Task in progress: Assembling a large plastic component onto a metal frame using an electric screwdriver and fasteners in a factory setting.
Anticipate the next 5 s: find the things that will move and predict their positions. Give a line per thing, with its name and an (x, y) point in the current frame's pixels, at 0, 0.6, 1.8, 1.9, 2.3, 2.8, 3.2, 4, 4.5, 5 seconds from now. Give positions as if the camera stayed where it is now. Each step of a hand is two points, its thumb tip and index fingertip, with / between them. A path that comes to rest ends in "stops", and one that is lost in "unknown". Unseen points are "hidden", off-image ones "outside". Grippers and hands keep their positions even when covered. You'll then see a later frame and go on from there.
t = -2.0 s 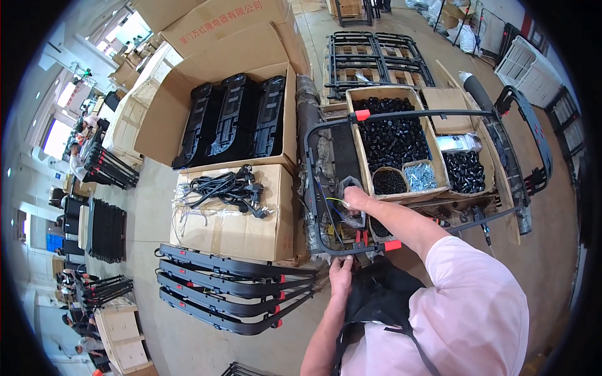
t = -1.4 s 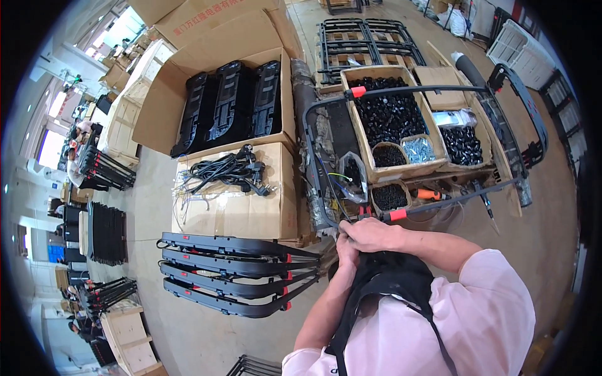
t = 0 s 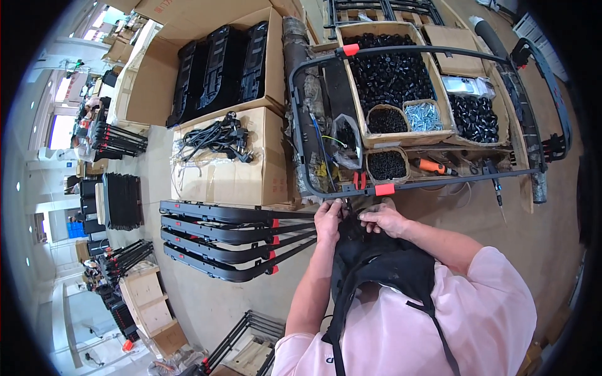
red-handled pliers: (359, 180) (359, 180) hidden hidden hidden hidden hidden (378, 174) (368, 221) (357, 223)
black power cord with colored wire ends: (342, 205) (341, 205) (336, 209) (336, 208) (335, 210) (333, 212) (332, 212) (354, 210) (341, 208) (341, 208)
small black cord clip: (360, 215) (343, 202) hidden hidden (336, 208) (332, 210) (333, 211) (353, 215) (342, 210) (343, 209)
left hand: (339, 200)/(340, 204) (338, 198)/(341, 200) (340, 211)/(342, 209) (338, 211)/(341, 209) (337, 215)/(342, 213) (335, 214)/(340, 212) (334, 215)/(339, 211) (351, 217)/(356, 219) (340, 208)/(346, 209) (341, 208)/(346, 212)
right hand: (360, 219)/(359, 222) (345, 199)/(343, 203) (339, 211)/(335, 206) (340, 210)/(338, 204) (340, 210)/(337, 204) (336, 215)/(331, 211) (336, 214)/(334, 207) (372, 177)/(388, 167) (364, 232)/(369, 226) (361, 239)/(368, 215)

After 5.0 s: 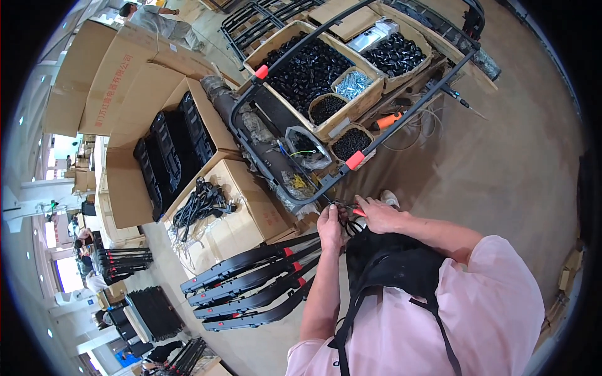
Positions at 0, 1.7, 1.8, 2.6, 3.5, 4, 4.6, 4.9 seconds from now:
red-handled pliers: (356, 210) (342, 217) (342, 217) (337, 214) (361, 206) (346, 180) (342, 176) (342, 176)
black power cord with colored wire ends: (333, 205) (308, 179) (310, 178) (310, 178) (307, 181) (311, 184) (317, 180) (317, 180)
left hand: (333, 205)/(340, 205) (313, 172)/(306, 174) (313, 171)/(306, 174) (312, 167)/(308, 174) (308, 168)/(305, 175) (309, 176)/(306, 185) (188, 179)/(184, 181) (169, 201)/(161, 203)
right hand: (367, 219)/(360, 196) (351, 224)/(337, 199) (351, 224)/(337, 199) (344, 226)/(334, 199) (371, 216)/(369, 213) (345, 185)/(343, 187) (377, 185)/(373, 185) (434, 166)/(433, 165)

